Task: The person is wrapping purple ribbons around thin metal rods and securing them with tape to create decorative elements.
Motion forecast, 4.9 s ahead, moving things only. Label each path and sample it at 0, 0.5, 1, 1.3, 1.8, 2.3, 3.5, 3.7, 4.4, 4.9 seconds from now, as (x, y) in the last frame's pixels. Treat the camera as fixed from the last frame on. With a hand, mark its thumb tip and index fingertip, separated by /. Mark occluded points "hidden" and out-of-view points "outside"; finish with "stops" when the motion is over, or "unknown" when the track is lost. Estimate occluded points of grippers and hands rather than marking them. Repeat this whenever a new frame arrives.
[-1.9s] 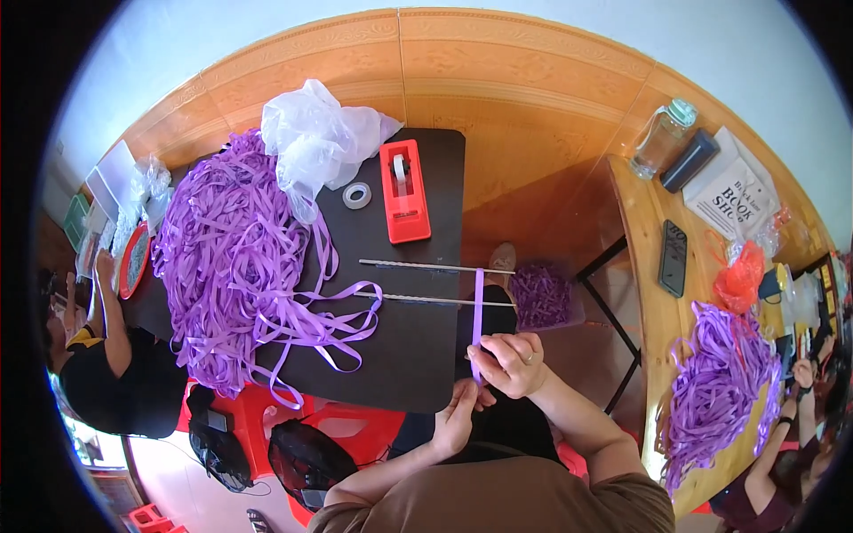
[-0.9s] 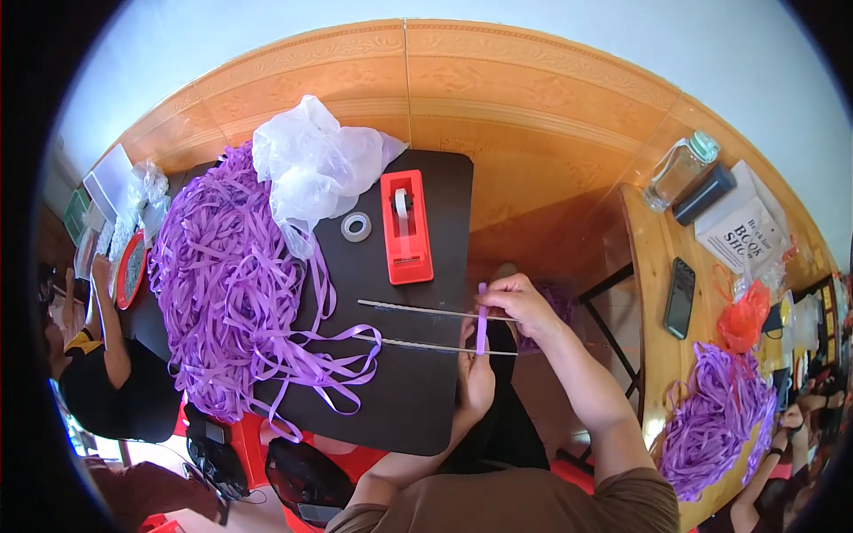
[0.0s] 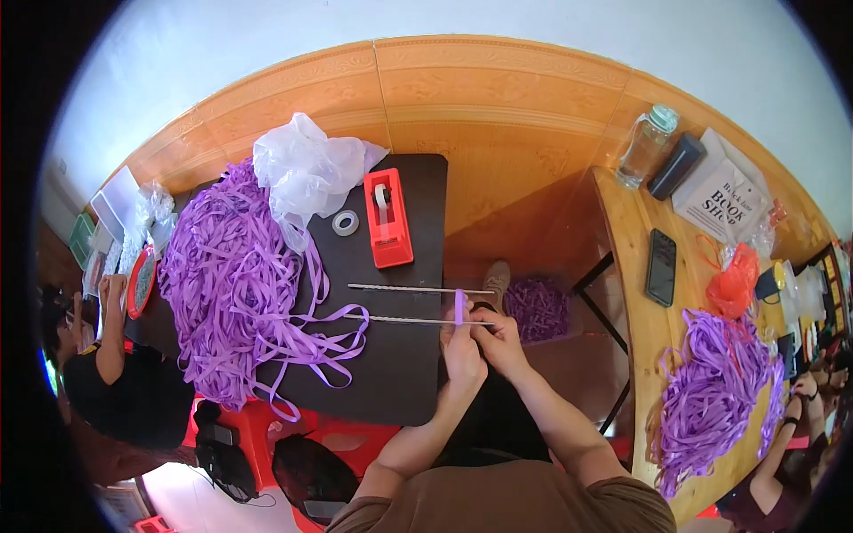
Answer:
left hand: (464, 313)/(465, 302) (479, 332)/(466, 313) (481, 334)/(474, 324) (444, 321)/(469, 321) (433, 313)/(476, 320) (438, 313)/(478, 319) (435, 319)/(479, 321) stops
right hand: (469, 330)/(464, 322) (461, 330)/(457, 331) (461, 330)/(457, 340) (486, 331)/(478, 337) (448, 251)/(446, 248) (389, 220)/(395, 227) (442, 270)/(448, 273) (473, 302)/(479, 302) (470, 311)/(480, 309) (463, 310)/(475, 304)

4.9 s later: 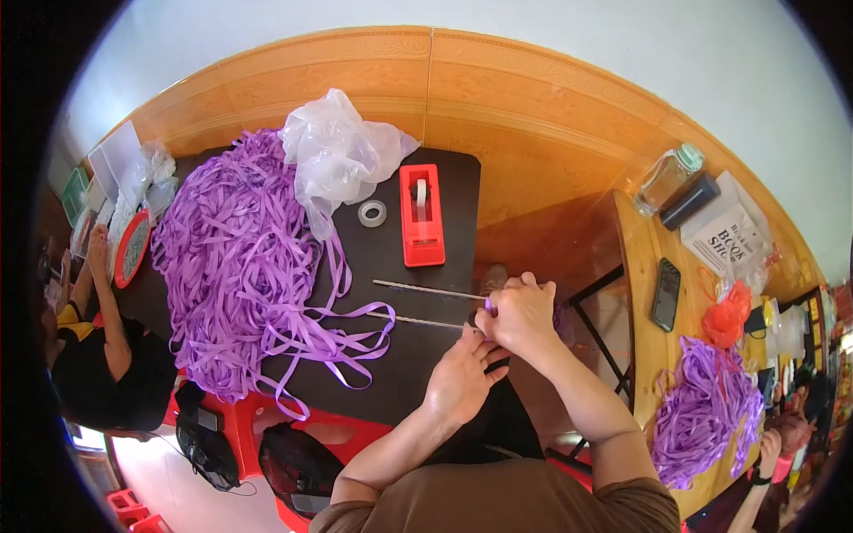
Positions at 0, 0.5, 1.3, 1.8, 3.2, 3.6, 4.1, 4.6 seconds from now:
right hand: (486, 318)/(497, 312) (494, 320)/(502, 318) (503, 329)/(493, 312) (501, 325)/(487, 310) (494, 321)/(487, 323) (480, 321)/(472, 320) (481, 318)/(471, 317) (481, 315)/(471, 307)

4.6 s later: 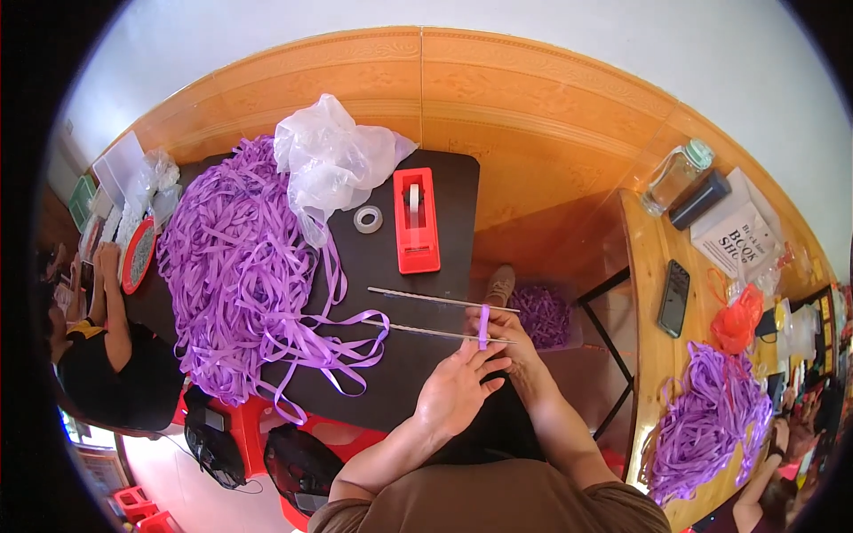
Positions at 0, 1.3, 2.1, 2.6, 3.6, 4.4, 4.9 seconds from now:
left hand: (460, 346)/(492, 339) (475, 350)/(495, 338) (480, 352)/(497, 338) (482, 355)/(497, 338) stops
right hand: (480, 320)/(471, 312) (481, 325)/(484, 324) (481, 324)/(479, 322) (486, 322)/(484, 319) (518, 324)/(504, 317) (503, 310)/(481, 293) (486, 312)/(492, 293)

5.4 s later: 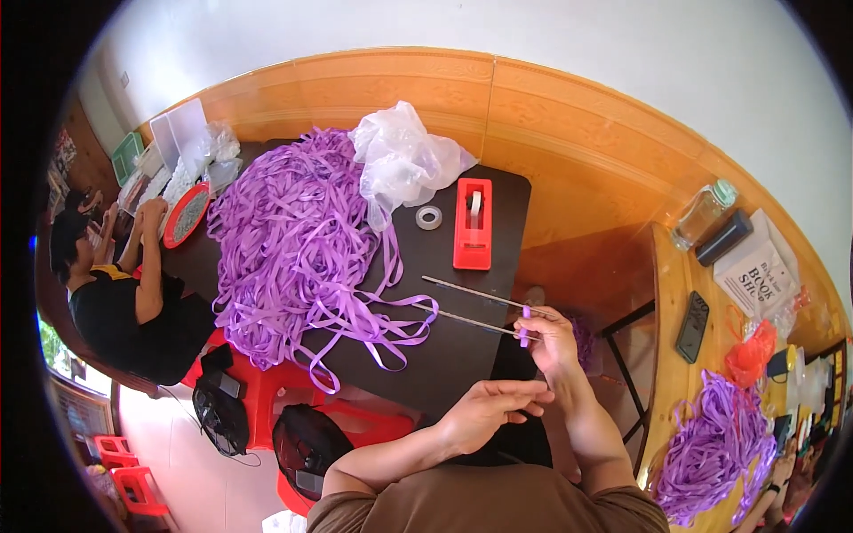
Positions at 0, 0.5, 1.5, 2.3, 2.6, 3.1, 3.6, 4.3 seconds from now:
purple ribbon: (525, 326) (605, 330) (565, 387) hidden hidden hidden hidden hidden
purple ribbon: hidden hidden hidden hidden (403, 322) (389, 333) (420, 337) (451, 346)
tangled bunch of purple ribbons: (293, 247) (293, 247) (293, 247) (293, 247) (293, 247) (293, 247) (296, 254) (313, 242)
left hand: (522, 393)/(541, 383) (497, 406)/(516, 396) (563, 381)/(566, 376) (519, 462)/(533, 457) (402, 352)/(399, 339) (399, 372)/(396, 365) (326, 292)/(327, 289) (279, 155)/(281, 151)
right hand: (524, 320)/(530, 311) (601, 323)/(607, 321) (561, 391)/(572, 363) (589, 352)/(597, 343) (556, 366)/(557, 361) (422, 354)/(403, 328) (476, 354)/(470, 354) (506, 364)/(505, 360)

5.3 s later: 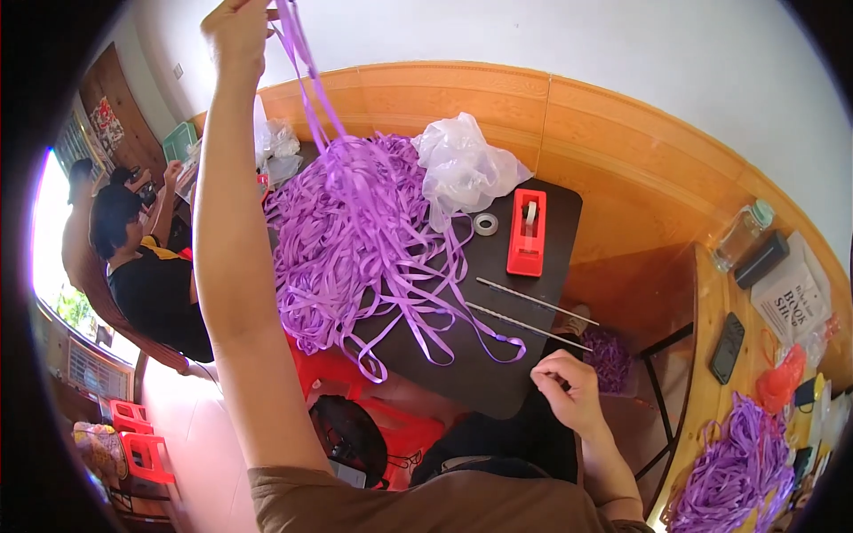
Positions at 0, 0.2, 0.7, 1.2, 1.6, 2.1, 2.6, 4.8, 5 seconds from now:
purple ribbon: (498, 342) (496, 346) (490, 347) (555, 377) (598, 396) (612, 368) (599, 384) (573, 421) (575, 430)
tangled bunch of purple ribbons: (360, 213) (347, 227) (353, 240) stops
left hand: outside (308, 38)/(304, 30) (491, 330)/(488, 326) (558, 370)/(578, 345) (613, 388)/(608, 390) (620, 370)/(636, 376) (596, 386)/(591, 397) (533, 439)/(545, 441) (518, 455)/(528, 458)
right hand: (538, 378)/(539, 375) (519, 388)/(522, 382) (511, 347)/(514, 342) (573, 375)/(576, 373) (626, 385)/(634, 379) (605, 382)/(606, 381) (595, 411)/(599, 402) (620, 397)/(613, 396) (633, 399)/(631, 398)

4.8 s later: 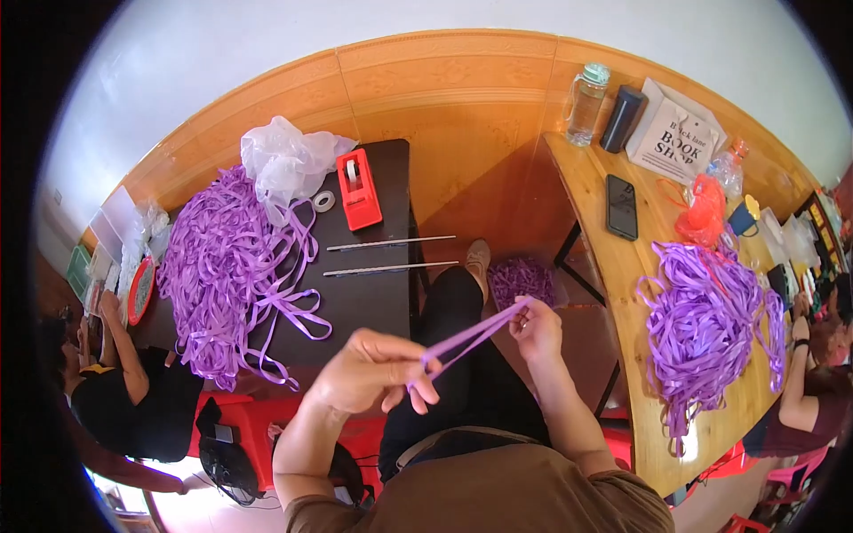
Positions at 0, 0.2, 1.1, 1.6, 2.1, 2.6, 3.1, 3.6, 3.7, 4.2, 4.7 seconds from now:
purple ribbon: (476, 336) (487, 345) (465, 379) (469, 376) (414, 325) (411, 337) (415, 337) (422, 329) (417, 333) (418, 337) (416, 345)
left hand: (414, 360)/(432, 360) (424, 389)/(439, 389) (459, 368)/(469, 376) (368, 333)/(376, 333) (222, 329)/(227, 322) (225, 336)/(232, 331) (233, 336)/(234, 328) (234, 337)/(230, 323) (232, 338)/(229, 322) (219, 339)/(222, 330) (220, 344)/(224, 337)
right hand: (528, 299)/(520, 300) (543, 295)/(541, 294) (472, 374)/(466, 359) (558, 317)/(555, 312) (656, 287)/(652, 279) (659, 298)/(657, 293) (658, 298)/(654, 294) stops

